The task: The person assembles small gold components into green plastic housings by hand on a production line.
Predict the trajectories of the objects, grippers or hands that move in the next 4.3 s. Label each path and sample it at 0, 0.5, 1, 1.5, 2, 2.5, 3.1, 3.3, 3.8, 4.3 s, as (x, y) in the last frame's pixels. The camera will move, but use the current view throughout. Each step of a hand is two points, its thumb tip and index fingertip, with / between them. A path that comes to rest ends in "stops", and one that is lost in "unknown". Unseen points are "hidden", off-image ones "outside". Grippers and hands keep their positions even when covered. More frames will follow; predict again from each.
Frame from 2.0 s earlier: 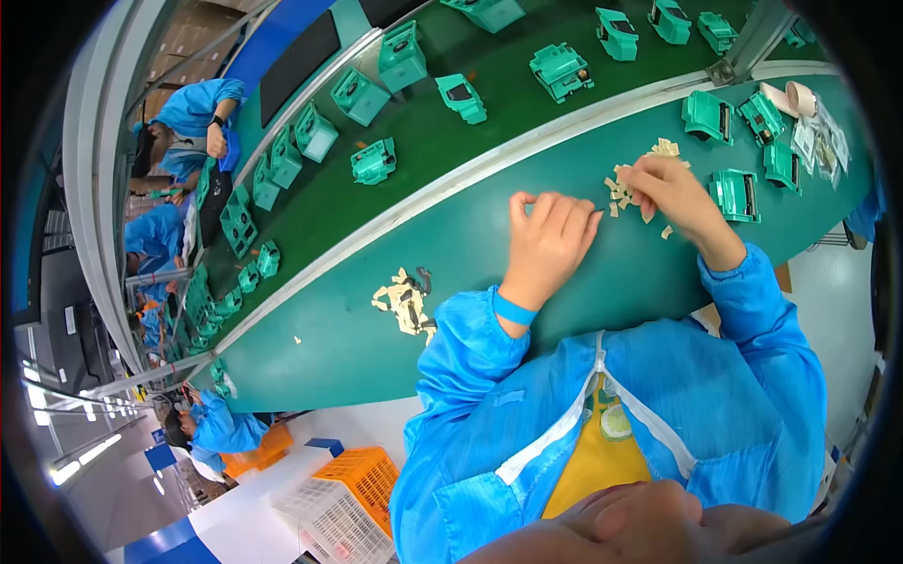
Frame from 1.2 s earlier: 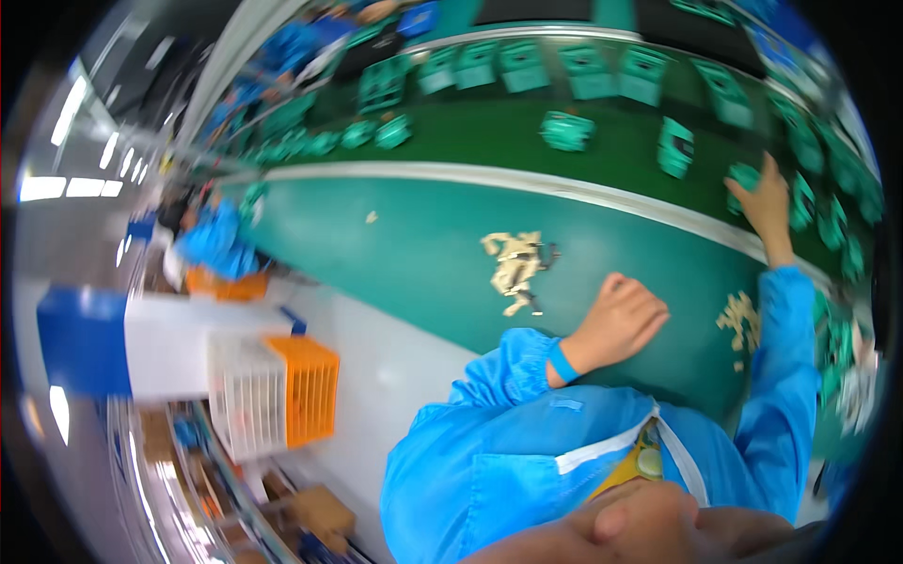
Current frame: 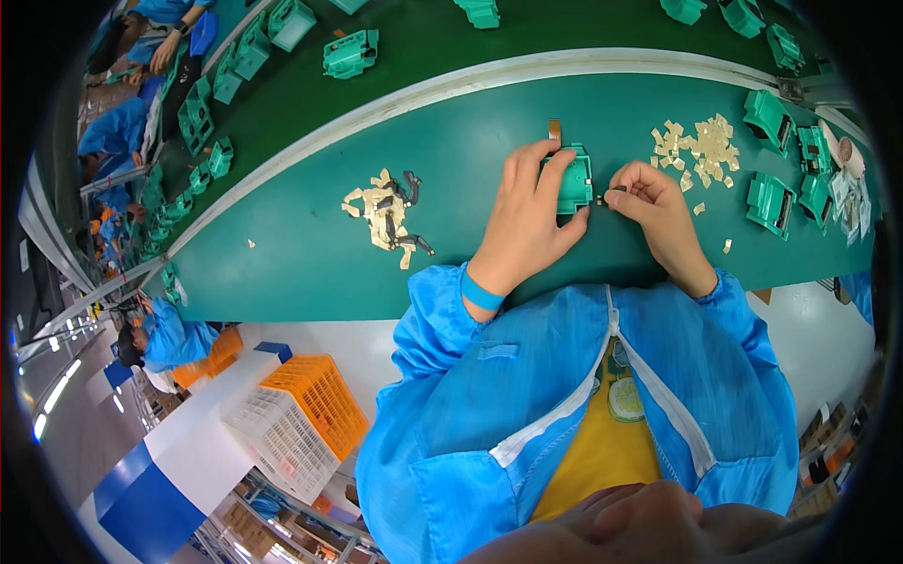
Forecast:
small black flex cable: (610, 197) (610, 194) (606, 197) (605, 195) (596, 198) (597, 194) (593, 212) (583, 214) (577, 217) (575, 208)
left hand: (580, 210)/(573, 154) (579, 209)/(574, 156) (576, 206)/(573, 158) (575, 204)/(572, 157) (573, 204)/(568, 158) (575, 207)/(570, 158) (574, 229)/(570, 170) (565, 226)/(560, 169) (560, 227)/(555, 175) (561, 223)/(549, 169)
right hand: (609, 198)/(619, 199) (606, 198)/(616, 198) (600, 199)/(615, 201) (598, 201)/(611, 201) (604, 204)/(617, 202) (604, 195)/(613, 199) (597, 215)/(605, 220) (594, 218)/(601, 223) (586, 221)/(594, 225) (585, 203)/(602, 189)

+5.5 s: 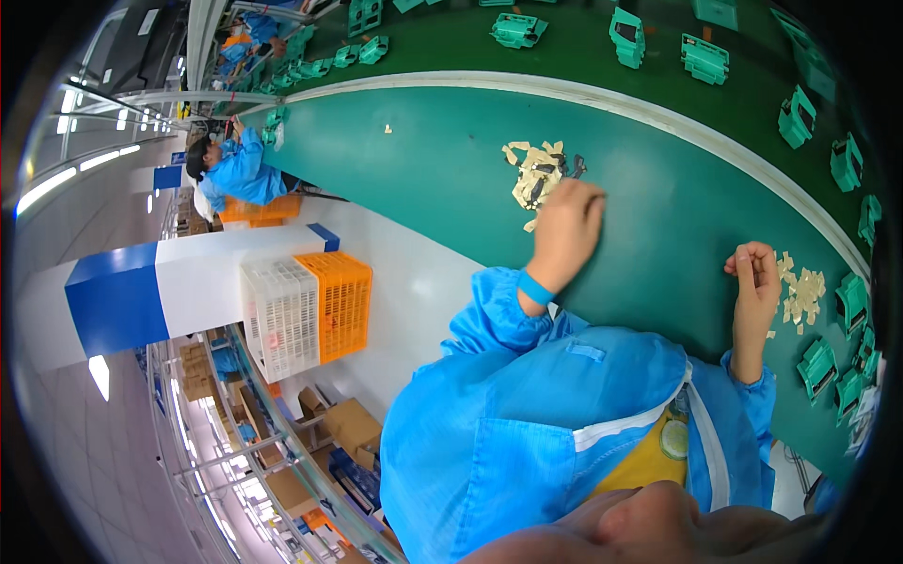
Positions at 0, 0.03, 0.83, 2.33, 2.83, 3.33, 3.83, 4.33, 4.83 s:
left hand: (612, 209)/(607, 194) (592, 198)/(585, 184) (574, 178)/(568, 176) (763, 291)/(774, 287) (772, 294)/(778, 289) (764, 294)/(770, 292) (775, 265)/(780, 259) (766, 290)/(771, 283) (764, 288)/(769, 282)
right hand: (741, 250)/(738, 249) (741, 249)/(738, 249) (723, 263)/(723, 264) (760, 292)/(762, 282) (773, 298)/(779, 294) (775, 304)/(789, 294) (792, 315)/(805, 305) (788, 302)/(799, 296) (774, 297)/(778, 291)

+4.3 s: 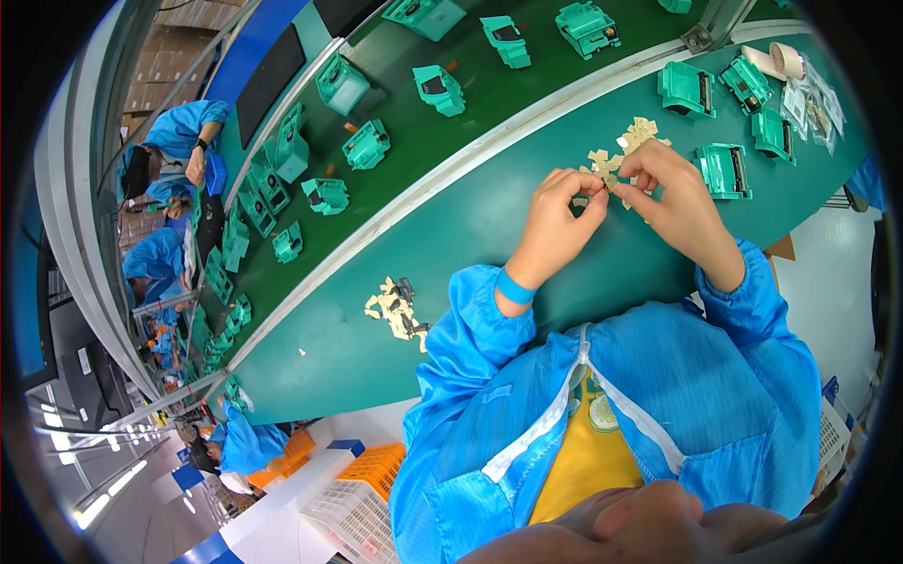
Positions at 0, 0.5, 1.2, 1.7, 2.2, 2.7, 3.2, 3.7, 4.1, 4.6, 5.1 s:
green plastic housing: (587, 28) (587, 28) (587, 28) (560, 34) (503, 235) (511, 246) stops
small black flex cable: (590, 197) (593, 192) hidden hidden hidden (560, 241) stops
left hand: (603, 201)/(603, 191) (594, 206)/(593, 197) (564, 189)/(566, 181) (528, 228)/(523, 211) (482, 264)/(475, 253) (547, 268)/(521, 220) stops
right hand: (627, 185)/(629, 168) (608, 201)/(606, 193) (602, 140)/(609, 148) (556, 30)/outside (557, 219)/(484, 190) (566, 239)/(569, 237) (560, 249)/(565, 247) stops

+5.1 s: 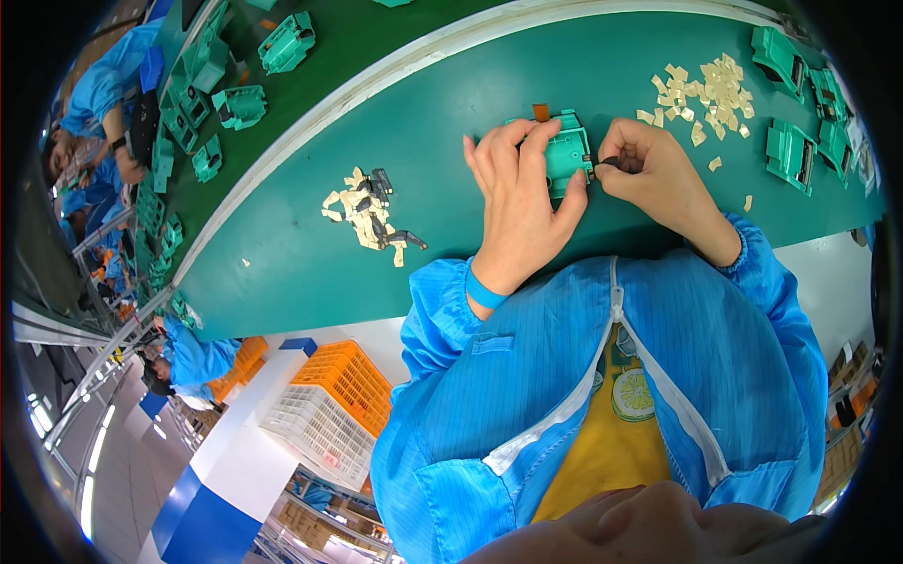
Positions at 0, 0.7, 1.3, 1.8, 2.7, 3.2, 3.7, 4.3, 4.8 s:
green plastic housing: (564, 154) (564, 153) (563, 149) (534, 182) (544, 184) (546, 192) (531, 205) (536, 211) (524, 219)
small black flex cable: (605, 165) (604, 165) (601, 164) (552, 186) (558, 181) (550, 184) (566, 208) (585, 204) (567, 218)
left hand: (573, 179)/(556, 124) (573, 179)/(556, 124) (574, 180)/(551, 126) (534, 200)/(509, 152) (547, 202)/(517, 147) (550, 208)/(521, 152) (553, 230)/(521, 161) (559, 231)/(532, 165) (545, 240)/(521, 175)
right hand: (599, 173)/(611, 169) (597, 173)/(607, 169) (600, 175)/(613, 165) (558, 190)/(567, 180) (560, 180)/(569, 168) (561, 190)/(567, 179) (572, 212)/(577, 211) (584, 213)/(591, 203) (570, 221)/(578, 216)

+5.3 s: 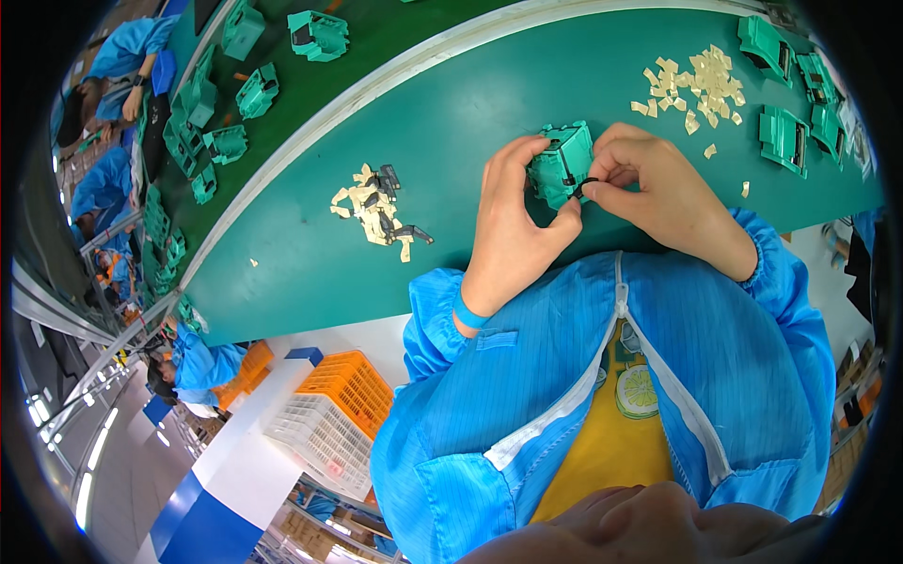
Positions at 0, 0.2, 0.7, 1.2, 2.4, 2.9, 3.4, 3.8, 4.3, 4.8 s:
green plastic housing: (562, 164) (561, 165) (555, 168) (599, 166) outside stops
small black flex cable: hidden hidden hidden hidden (413, 210) (443, 186) (563, 130) (608, 118) (651, 115) (663, 84)
left hand: (562, 200)/(545, 140) (559, 200)/(544, 141) (558, 198)/(539, 143) (580, 189)/(559, 135) (426, 221)/(401, 211) (436, 190)/(422, 185) (553, 154)/(546, 132) (600, 132)/(596, 115) (636, 114)/(635, 105) (665, 97)/(662, 70)
right hand: (592, 189)/(601, 185) (590, 191)/(599, 188) (587, 189)/(601, 172) (600, 175)/(617, 153) (553, 78)/(547, 58) (529, 179)/(529, 170) (574, 141)/(555, 147) (618, 131)/(605, 126) (671, 127)/(663, 117) (699, 107)/(688, 85)

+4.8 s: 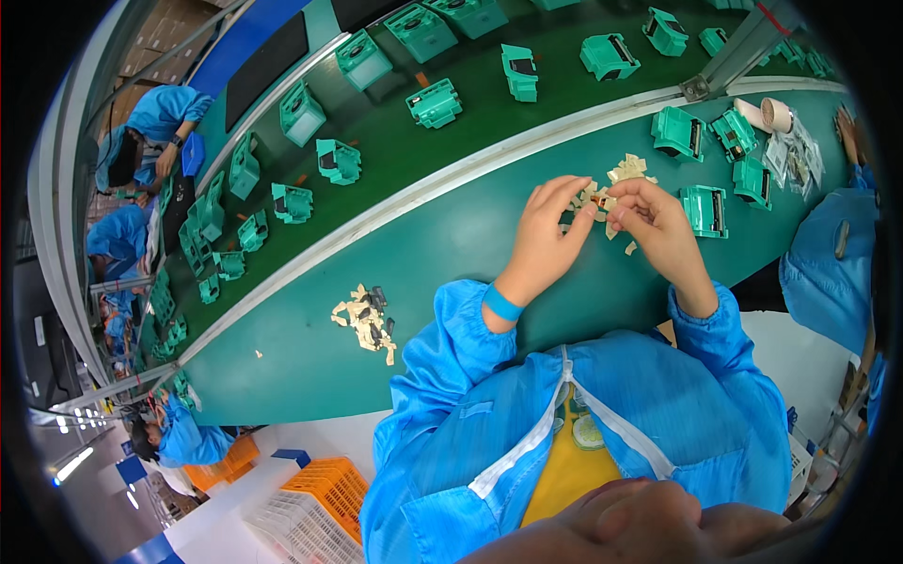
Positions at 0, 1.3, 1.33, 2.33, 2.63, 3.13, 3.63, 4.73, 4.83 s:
green plastic housing: (608, 56) (608, 56) (608, 56) (608, 56) (588, 64) (542, 309) (504, 274) (531, 255) (531, 257)
small black flex cable: (588, 199) hidden hidden hidden hidden (522, 246) (490, 171) (567, 259) (570, 262)
left hand: (591, 209)/(586, 187) (561, 222)/(561, 217) (558, 220)/(558, 215) (557, 241)/(556, 229) (527, 272)/(522, 264) (497, 294)/(482, 276) (477, 293)/(461, 273) (548, 285)/(541, 243) (551, 287)/(542, 241)
right hand: (619, 210)/(609, 194) (631, 183)/(633, 181) (630, 184)/(633, 182) (578, 155)/(579, 160) (598, 86)/(576, 25) (564, 286)/(542, 242) (512, 228)/(502, 175) (567, 262)/(572, 263) (569, 264)/(574, 265)

